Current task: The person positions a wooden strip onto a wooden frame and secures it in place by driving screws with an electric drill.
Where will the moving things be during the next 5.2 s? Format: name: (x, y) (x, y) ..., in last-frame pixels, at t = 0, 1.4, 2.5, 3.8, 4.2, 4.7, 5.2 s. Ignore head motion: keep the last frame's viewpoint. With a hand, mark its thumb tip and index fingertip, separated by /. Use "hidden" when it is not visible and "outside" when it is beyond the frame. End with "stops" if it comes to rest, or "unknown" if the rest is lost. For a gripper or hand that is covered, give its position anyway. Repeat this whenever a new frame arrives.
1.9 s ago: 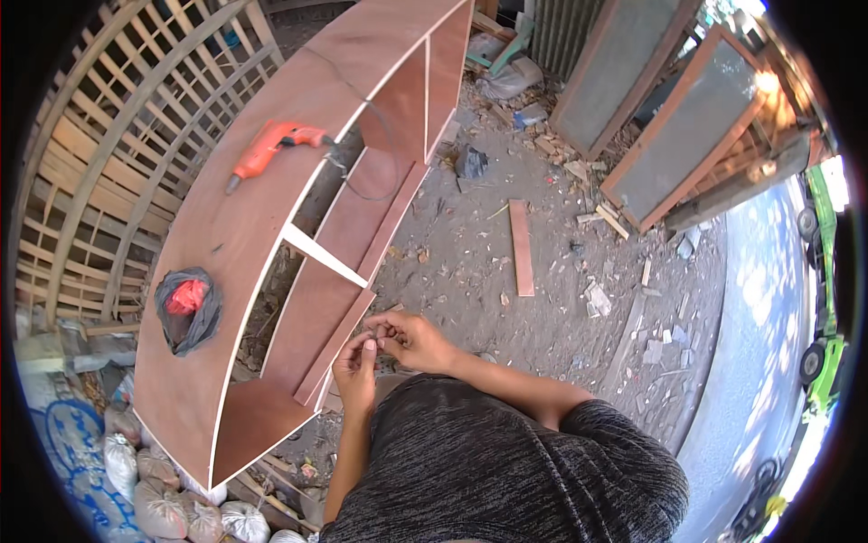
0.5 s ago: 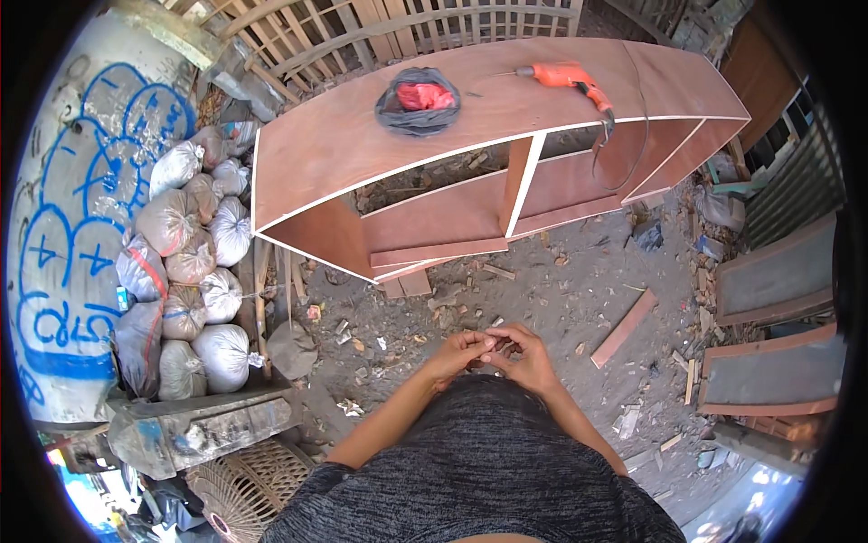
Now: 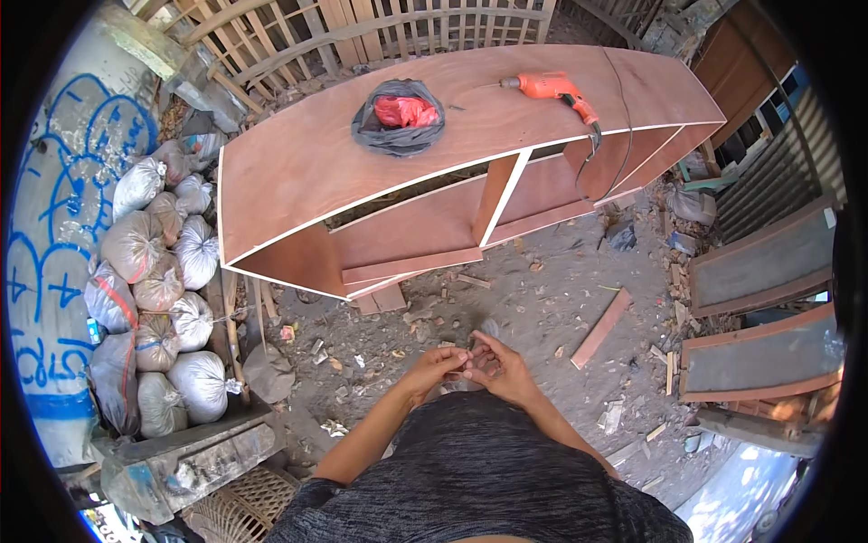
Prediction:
long wooden strip with white edge: (412, 265) (412, 265) (387, 271) (354, 225) (337, 213) (359, 166) (397, 142)
left hand: (464, 355)/(471, 360) (478, 375)/(481, 380) (427, 349)/(430, 354) (324, 242)/(326, 200) (303, 242)/(294, 197) (284, 235)/(277, 190) (281, 227)/(274, 183)
right hand: (468, 375)/(475, 335) (476, 285)/(475, 277) (443, 267)/(433, 252) (437, 228)/(426, 203) (429, 226)/(414, 201) (422, 181)/(416, 179) (499, 162)/(487, 141)

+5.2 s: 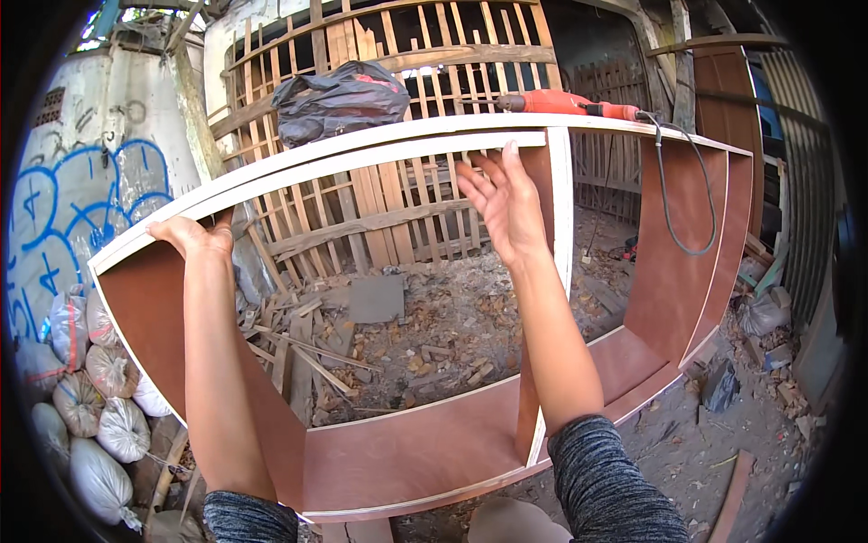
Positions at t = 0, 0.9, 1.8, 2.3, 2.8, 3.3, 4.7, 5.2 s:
long wooden strip with white edge: (339, 160) (314, 166) (317, 163) (328, 165) (316, 170) (316, 168) (320, 167) (312, 170)
right hand: (507, 146)/(485, 149) (510, 128)/(505, 126) (512, 132)/(513, 127) (534, 140)/(533, 102) (527, 142)/(534, 120) (532, 144)/(544, 131) (521, 127)/(496, 134) (528, 140)/(528, 102)

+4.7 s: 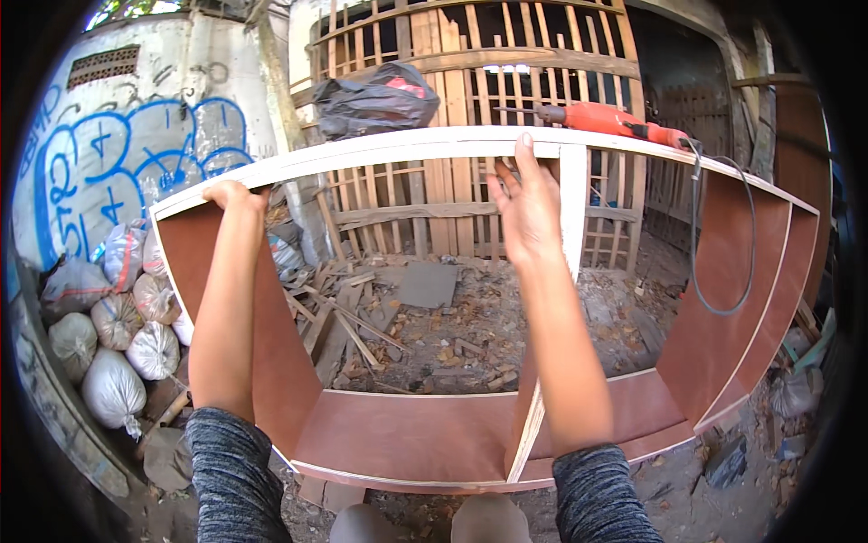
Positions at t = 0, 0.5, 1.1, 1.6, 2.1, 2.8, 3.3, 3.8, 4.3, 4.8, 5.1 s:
long wooden strip with white edge: (364, 156) (357, 158) (347, 159) (344, 158) (346, 167) (367, 153) (356, 157) (344, 162) (336, 162) (339, 162) (348, 162)
left hand: (199, 191)/(228, 170) (194, 194)/(223, 168) (194, 194)/(222, 170) (201, 188)/(237, 171) (274, 267)/(300, 265) (409, 287)/(416, 275) (442, 214)/(447, 216) (428, 131)/(444, 125) (444, 120)/(457, 123) (441, 127)/(455, 128) (450, 128)/(464, 131)
right hand: (521, 141)/(509, 146) (537, 155)/(538, 115) (536, 151)/(530, 127) (540, 150)/(533, 127) (542, 142)/(528, 107) (548, 144)/(530, 119) (544, 150)/(535, 131) (544, 151)/(537, 135) (540, 154)/(534, 133) (499, 174)/(519, 117) (606, 73)/(618, 70)

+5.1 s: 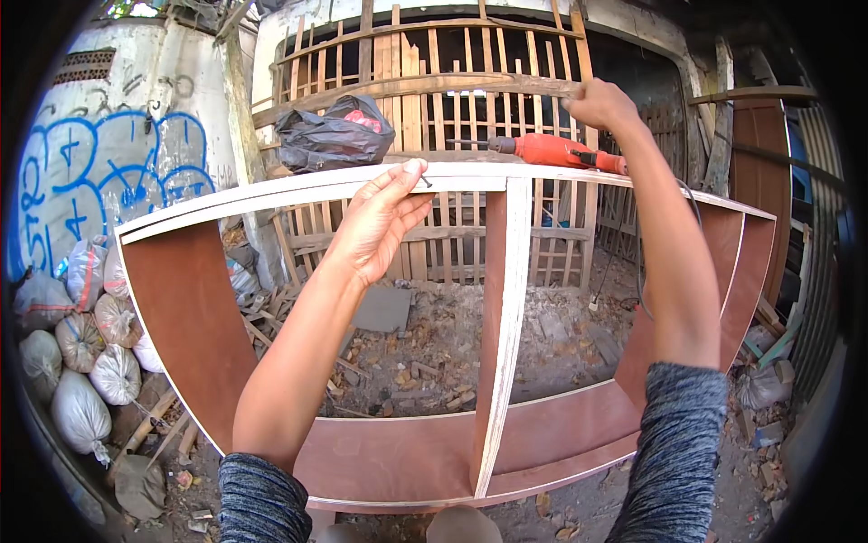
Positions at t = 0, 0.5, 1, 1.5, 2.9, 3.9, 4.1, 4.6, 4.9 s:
long wooden strip with white edge: (315, 194) (311, 193) (303, 196) (308, 195) (334, 190) (313, 195) stops
orange electric drill: (553, 151) (562, 148) (560, 140) (719, 185) (550, 384) (545, 342) stops
small black screw: (426, 181) (438, 177) (432, 179) (432, 177) (442, 174) (431, 172) stops
left hand: (412, 164)/(425, 166) (421, 164)/(433, 164) (412, 165)/(422, 167) (418, 160)/(431, 162) stops
right hand: (566, 105)/(578, 100) (584, 146)/(601, 160) (598, 125)/(596, 144) (753, 245)/(724, 236) (528, 428)/(539, 405) (523, 399)/(527, 381) (523, 399)/(528, 380) stops

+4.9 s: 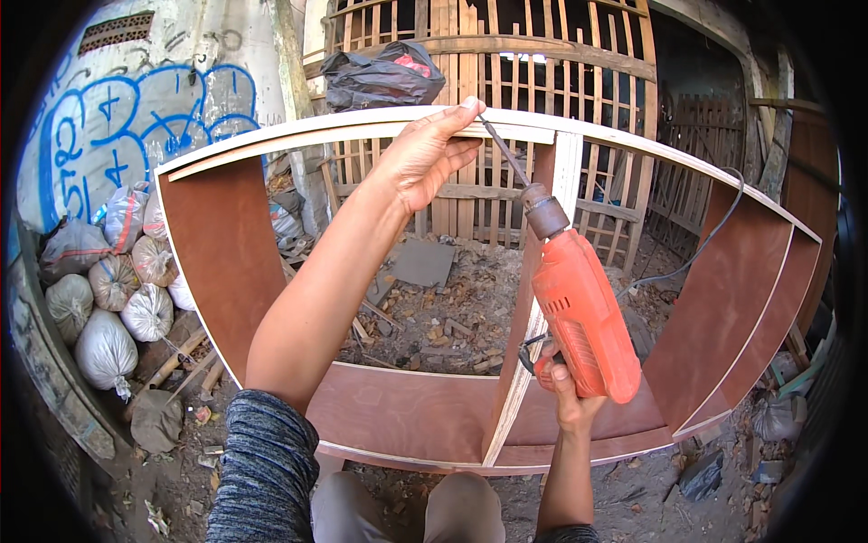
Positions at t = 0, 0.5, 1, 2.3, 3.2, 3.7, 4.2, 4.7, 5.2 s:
orange electric drill: (583, 311) (583, 310) (597, 318) (617, 328) (620, 329) (622, 332) (622, 335) (622, 337) (630, 337)
small black screw: (480, 117) (482, 117) (503, 106) (554, 109) (570, 119) (579, 128) (576, 129) (577, 129) (584, 128)
left hand: (472, 100)/(482, 111) (473, 100)/(484, 111) (468, 114)/(471, 116) (465, 140)/(382, 145) (434, 120)/(383, 128) (443, 120)/(383, 128) (441, 122)/(383, 128) (438, 122)/(382, 127) (440, 123)/(388, 118)
right hand: (553, 366)/(561, 345) (554, 364)/(561, 344) (563, 370)/(573, 346) (581, 376)/(594, 338) (585, 376)/(595, 341) (586, 378)/(600, 344) (588, 381)/(601, 345) (587, 383)/(596, 348) (594, 382)/(609, 348)

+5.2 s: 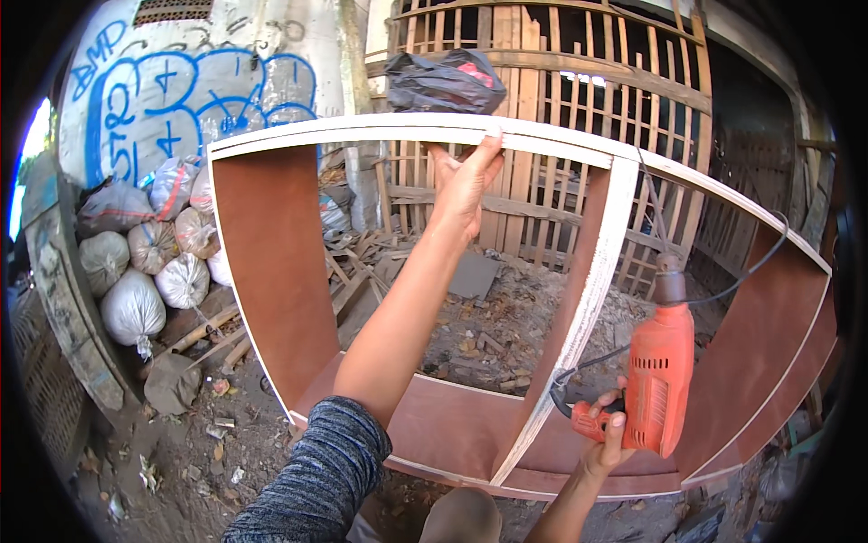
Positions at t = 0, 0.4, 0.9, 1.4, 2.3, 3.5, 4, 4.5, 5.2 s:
long wooden strip with white edge: (407, 133) (408, 138) (416, 131) (421, 133) stops
orange electric drill: (659, 373) (655, 371) (657, 375) (653, 378) (652, 384) (651, 388) (649, 388) (644, 399) (621, 401)
small black screw: (639, 155) (628, 149) (634, 151) (632, 157) (634, 160) (636, 169) (636, 174) (632, 179) (594, 179)
left hand: (499, 134)/(446, 123) (435, 121)/(452, 122) (439, 114)/(452, 121) (441, 115)/(442, 119) (437, 115)/(439, 115) (433, 109)/(455, 115) (433, 109)/(460, 113) (435, 108)/(458, 109) (478, 105)/(466, 113)
right hand: (618, 415)/(637, 382) (613, 415)/(634, 381) (615, 417)/(636, 384) (612, 421)/(629, 386) (609, 427)/(627, 391) (607, 429)/(622, 396) (606, 429)/(621, 395) (601, 436)/(617, 402) (580, 434)/(593, 407)

